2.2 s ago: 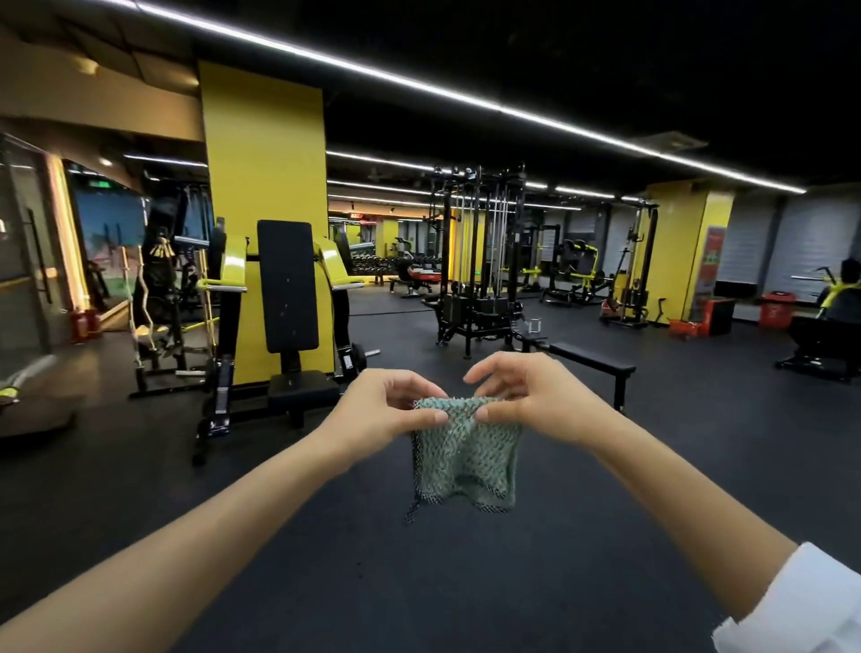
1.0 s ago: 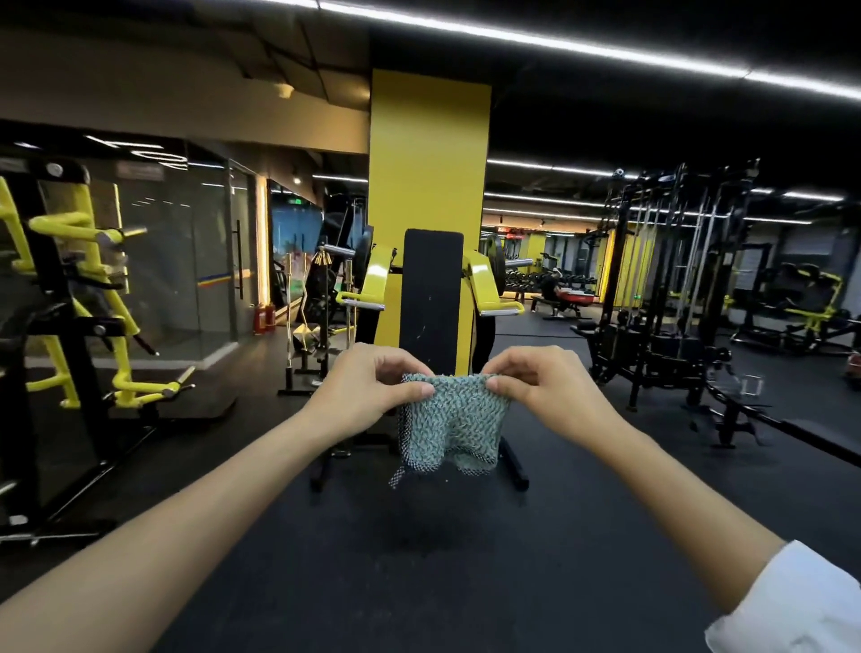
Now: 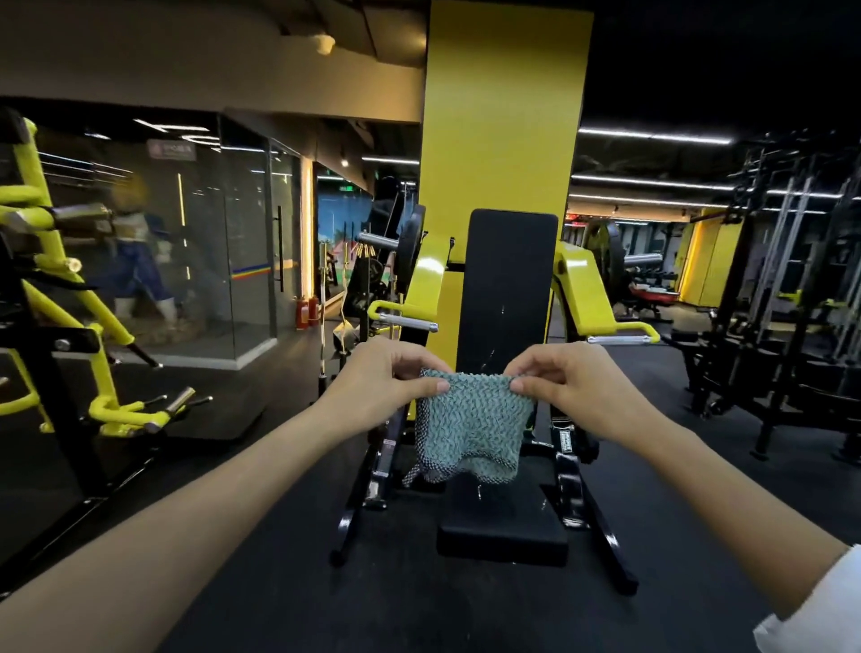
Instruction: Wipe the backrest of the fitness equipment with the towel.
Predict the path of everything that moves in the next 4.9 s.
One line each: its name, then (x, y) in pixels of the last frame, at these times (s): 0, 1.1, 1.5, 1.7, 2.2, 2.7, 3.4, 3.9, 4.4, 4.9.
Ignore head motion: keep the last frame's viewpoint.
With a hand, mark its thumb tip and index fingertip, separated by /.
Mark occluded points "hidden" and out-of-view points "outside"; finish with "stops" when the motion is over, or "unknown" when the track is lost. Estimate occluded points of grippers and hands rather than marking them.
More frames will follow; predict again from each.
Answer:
green knitted towel: (472, 427) (481, 306) (487, 284) (483, 274) (480, 241) (490, 231) stops
left hand: (446, 384)/(452, 378) (472, 294)/(474, 293) (478, 274)/(481, 273) (476, 263)/(478, 263) (473, 229)/(475, 225) (475, 226)/(486, 218) (485, 236)/(486, 217) (484, 235)/(485, 216) (481, 235)/(482, 215) (480, 242)/(476, 208)
right hand: (510, 387)/(505, 385) (497, 294)/(494, 293) (500, 273)/(498, 273) (497, 263)/(495, 263) (493, 228)/(491, 229) (499, 214)/(499, 214) (485, 224)/(483, 212) (482, 228)/(480, 216) (475, 229)/(483, 212) (477, 231)/(477, 217)

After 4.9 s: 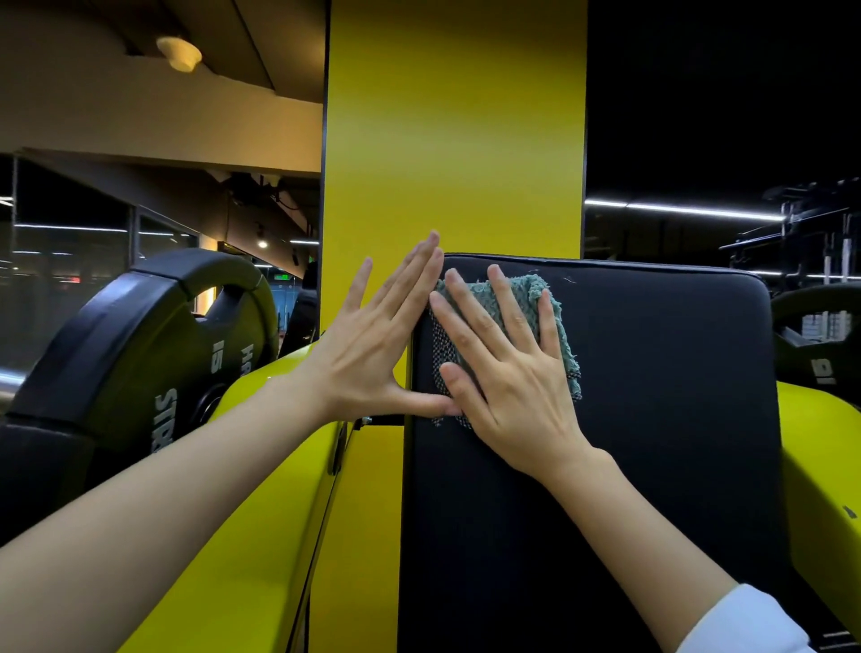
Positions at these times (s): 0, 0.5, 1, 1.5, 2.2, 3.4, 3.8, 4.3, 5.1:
green knitted towel: (504, 347) (502, 322) (504, 365) (495, 317) (621, 317) (541, 301) (606, 299) (596, 296) (664, 299)
left hand: (466, 401)/(438, 252) (464, 372)/(437, 247) (444, 409)/(442, 248) (440, 408)/(439, 243) (460, 338)/(465, 237) (466, 351)/(463, 238) (466, 351)/(463, 238) (480, 362)/(505, 271) (518, 352)/(547, 271)
right hand: (447, 352)/(443, 287) (449, 301)/(450, 243) (448, 365)/(449, 301) (443, 296)/(449, 236) (583, 288)/(591, 237) (507, 303)/(507, 254) (570, 284)/(582, 240) (568, 299)/(569, 250) (633, 304)/(639, 252)

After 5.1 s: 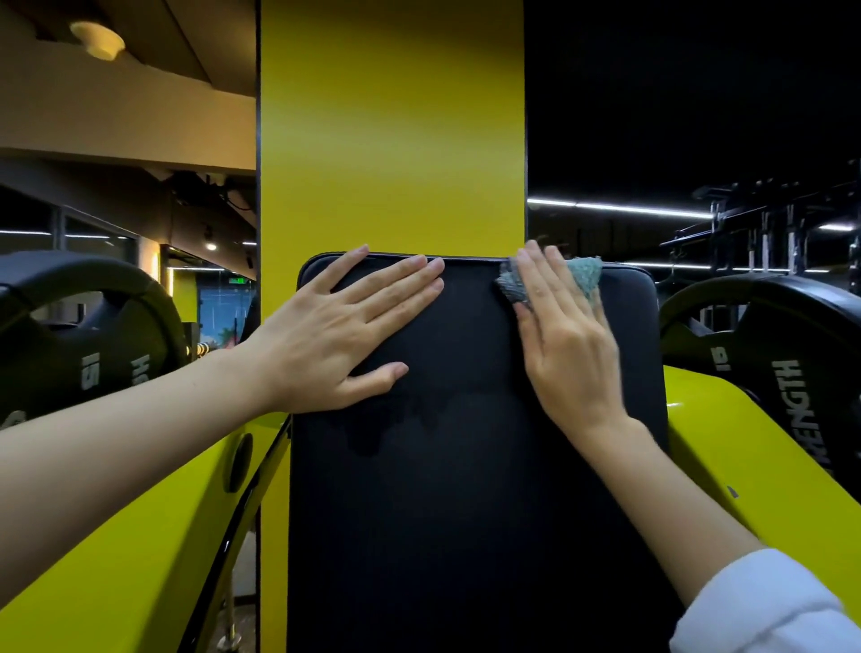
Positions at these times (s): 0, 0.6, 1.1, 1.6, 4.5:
green knitted towel: (553, 296) (555, 306) (647, 296) (541, 301) (392, 415)
left hand: (407, 355)/(434, 271) (408, 353)/(433, 273) (407, 355)/(434, 271) (407, 353)/(432, 270) (371, 327)/(429, 296)
right hand: (524, 302)/(530, 250) (520, 302)/(528, 253) (614, 287)/(627, 246) (512, 310)/(516, 259) (374, 429)/(377, 373)

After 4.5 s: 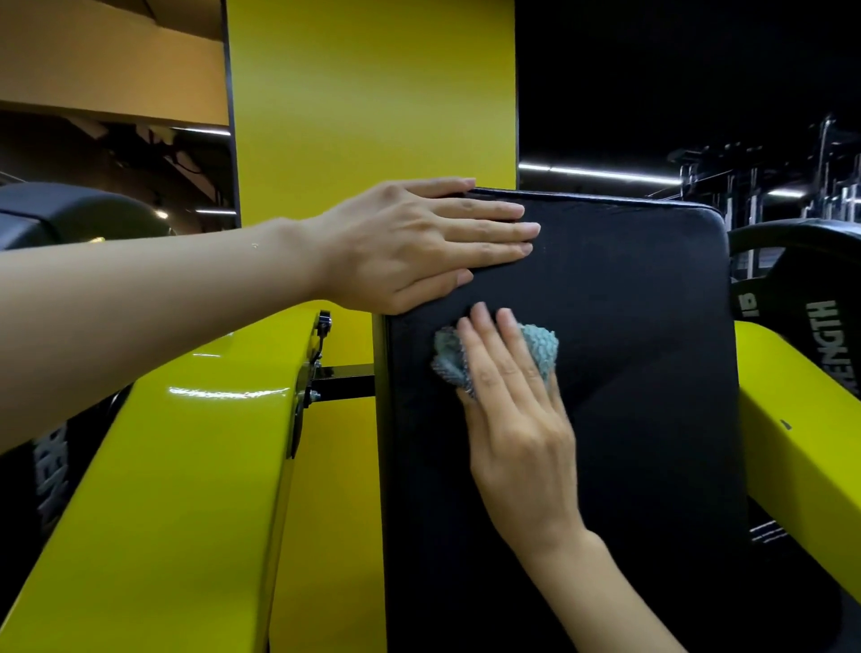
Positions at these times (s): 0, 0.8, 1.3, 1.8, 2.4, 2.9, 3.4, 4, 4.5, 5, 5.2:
green knitted towel: (495, 361) (501, 353) (542, 337) (564, 338) (567, 355) (675, 356) (623, 360) (733, 340) (635, 372) (716, 308) (718, 352)
left hand: (465, 267)/(521, 234) (481, 272)/(530, 236) (481, 273)/(535, 237) (487, 281)/(536, 232) (509, 291)/(551, 228) (550, 302)/(590, 240) (557, 306)/(600, 246) (559, 311)/(604, 255) stops
right hand: (474, 377)/(475, 317) (478, 372)/(482, 311) (500, 344)/(519, 291) (540, 356)/(546, 300) (530, 367)/(538, 315) (647, 372)/(652, 320) (592, 375)/(593, 323) (706, 354)/(720, 304) (608, 390)/(605, 341) (692, 317)/(700, 269) (686, 370)/(696, 319)

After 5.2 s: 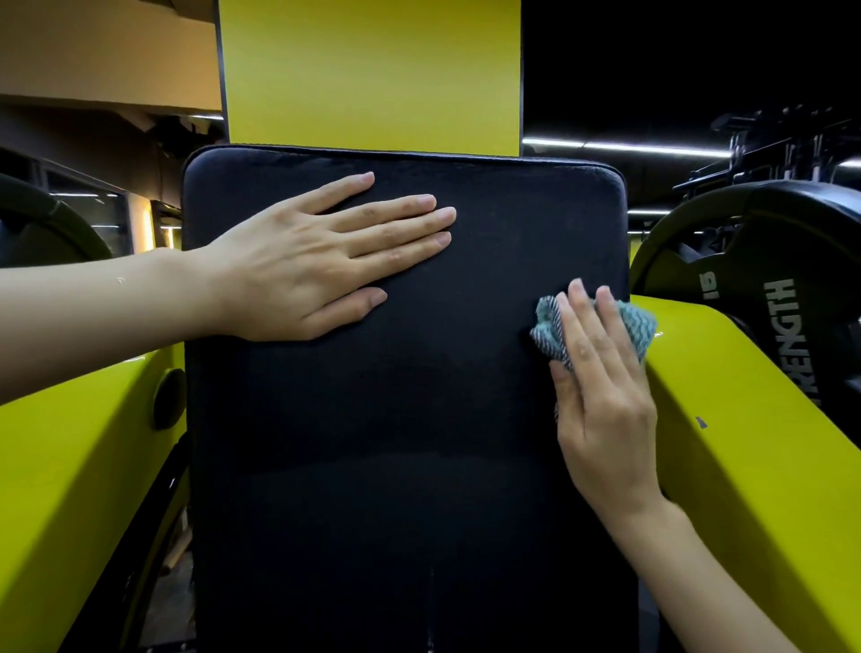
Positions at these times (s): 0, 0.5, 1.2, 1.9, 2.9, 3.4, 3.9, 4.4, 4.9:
green knitted towel: (593, 334) (592, 383) (557, 461) (515, 434) (469, 429) (352, 461) (333, 479) (305, 481) (239, 471)
left hand: (386, 283)/(442, 220) (387, 284)/(441, 220) (386, 283)/(440, 221) (389, 283)/(441, 224) (384, 291)/(439, 238) (304, 338)/(378, 308) (308, 338)/(381, 312) (310, 335)/(381, 312) (310, 331)/(380, 311)
right hand: (559, 354)/(571, 296) (568, 392)/(571, 337) (520, 477)/(532, 419) (476, 445)/(489, 388) (428, 431)/(461, 379) (322, 474)/(332, 414) (294, 487)/(325, 428) (291, 495)/(293, 429) (197, 483)/(211, 419)

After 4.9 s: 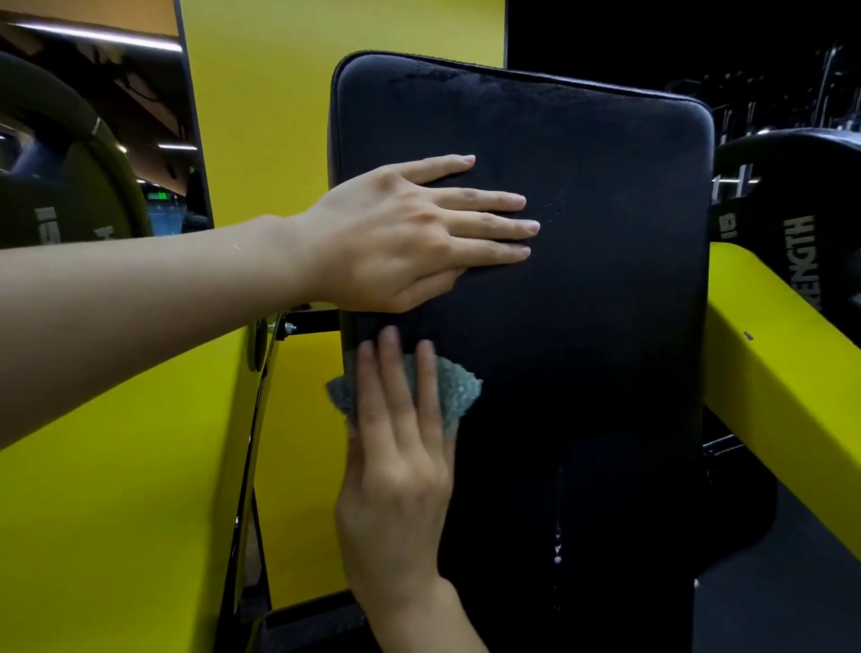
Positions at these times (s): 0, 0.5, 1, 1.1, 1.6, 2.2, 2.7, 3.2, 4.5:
green knitted towel: (404, 392) (483, 403) (506, 432) (486, 442) (618, 409) (559, 478) (635, 433) (622, 454) (696, 353)
left hand: (468, 254)/(523, 236) (469, 262)/(524, 236) (478, 273)/(533, 237) (479, 280)/(534, 236) (498, 311)/(555, 238) (515, 324)/(580, 273) (543, 342)/(604, 296) (562, 355)/(621, 307) (601, 367)/(659, 316)
right hand: (362, 406)/(369, 344) (468, 422)/(462, 363) (464, 441)/(490, 386) (444, 452)/(469, 394) (585, 408)/(620, 367) (525, 477)/(550, 430) (598, 433)/(642, 396) (587, 454)/(621, 410) (671, 353)/(693, 312)

